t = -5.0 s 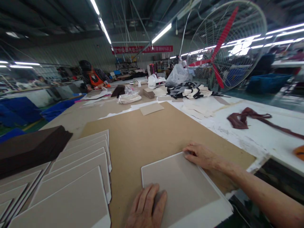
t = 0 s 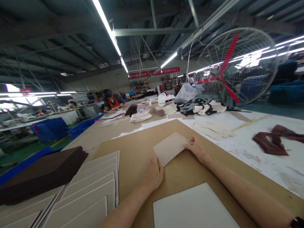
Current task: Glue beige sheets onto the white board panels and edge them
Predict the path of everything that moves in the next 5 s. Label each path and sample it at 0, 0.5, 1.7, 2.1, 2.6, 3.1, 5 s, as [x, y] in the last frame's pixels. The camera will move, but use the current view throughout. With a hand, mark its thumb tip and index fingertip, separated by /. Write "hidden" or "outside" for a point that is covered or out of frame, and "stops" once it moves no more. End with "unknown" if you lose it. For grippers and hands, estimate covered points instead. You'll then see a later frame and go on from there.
beige sheet: [171, 148] [170, 136] [171, 186] outside outside outside outside
white board panel: [191, 209] [191, 209] [191, 209] [191, 209] [191, 209] [191, 209] outside
left hand: [161, 168]/[158, 155] [155, 161]/[155, 156] [147, 196]/[143, 211] outside outside outside outside/[157, 227]
right hand: [184, 144]/[191, 136] [185, 137]/[194, 126] [213, 206]/[199, 180] [221, 196]/[211, 182] outside/[230, 215] [224, 214]/[220, 204] [225, 212]/[222, 207]

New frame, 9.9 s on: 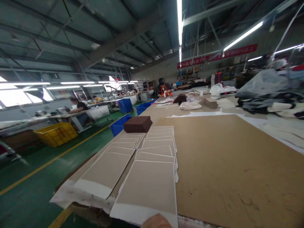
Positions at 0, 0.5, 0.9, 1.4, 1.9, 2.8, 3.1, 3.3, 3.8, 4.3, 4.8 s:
beige sheet: hidden hidden [151, 186] [154, 183] [155, 186] [154, 185] [155, 184] [154, 183] [157, 175] [216, 176] [217, 177]
white board panel: hidden hidden [150, 191] [154, 187] [155, 190] [153, 189] [154, 188] [153, 186] [156, 177] [216, 180] [218, 181]
bunch of beige-faced panels: [154, 157] [154, 157] [154, 157] [154, 157] [154, 157] [156, 155] [158, 155] [158, 154] [159, 148] [211, 149] [213, 149]
glue bottle with green nozzle: hidden hidden hidden [201, 177] [194, 164] hidden hidden hidden [234, 154] outside [260, 161]

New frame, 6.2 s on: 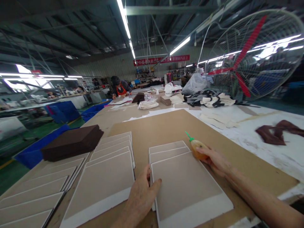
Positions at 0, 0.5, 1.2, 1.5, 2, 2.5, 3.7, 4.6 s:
beige sheet: [184, 181] [191, 180] [187, 181] stops
white board panel: [186, 185] [192, 185] [189, 186] stops
glue bottle with green nozzle: [199, 150] [213, 158] [218, 175] [225, 179] [230, 179] [236, 178] [220, 171] [219, 171]
left hand: [158, 179]/[157, 166] [166, 189]/[158, 169] [191, 195]/[190, 180] [191, 196]/[193, 183] [187, 200]/[192, 185] [192, 207]/[198, 194] [207, 224]/[198, 197] [207, 223]/[198, 198]
right hand: [196, 149]/[195, 145] [211, 157]/[207, 154] [220, 178]/[217, 165] [231, 172]/[222, 166] [236, 166]/[221, 169] [233, 173]/[234, 167] [215, 172]/[212, 166] [214, 172]/[212, 166]

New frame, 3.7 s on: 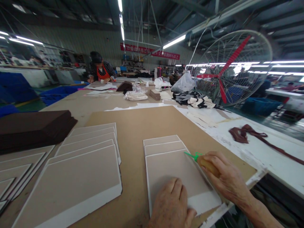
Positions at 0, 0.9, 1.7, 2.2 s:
glue bottle with green nozzle: [209, 165] [208, 165] [177, 171] [173, 171]
right hand: [204, 166]/[202, 161] [203, 167]/[202, 161] [176, 172]/[172, 166] [172, 173]/[168, 167]

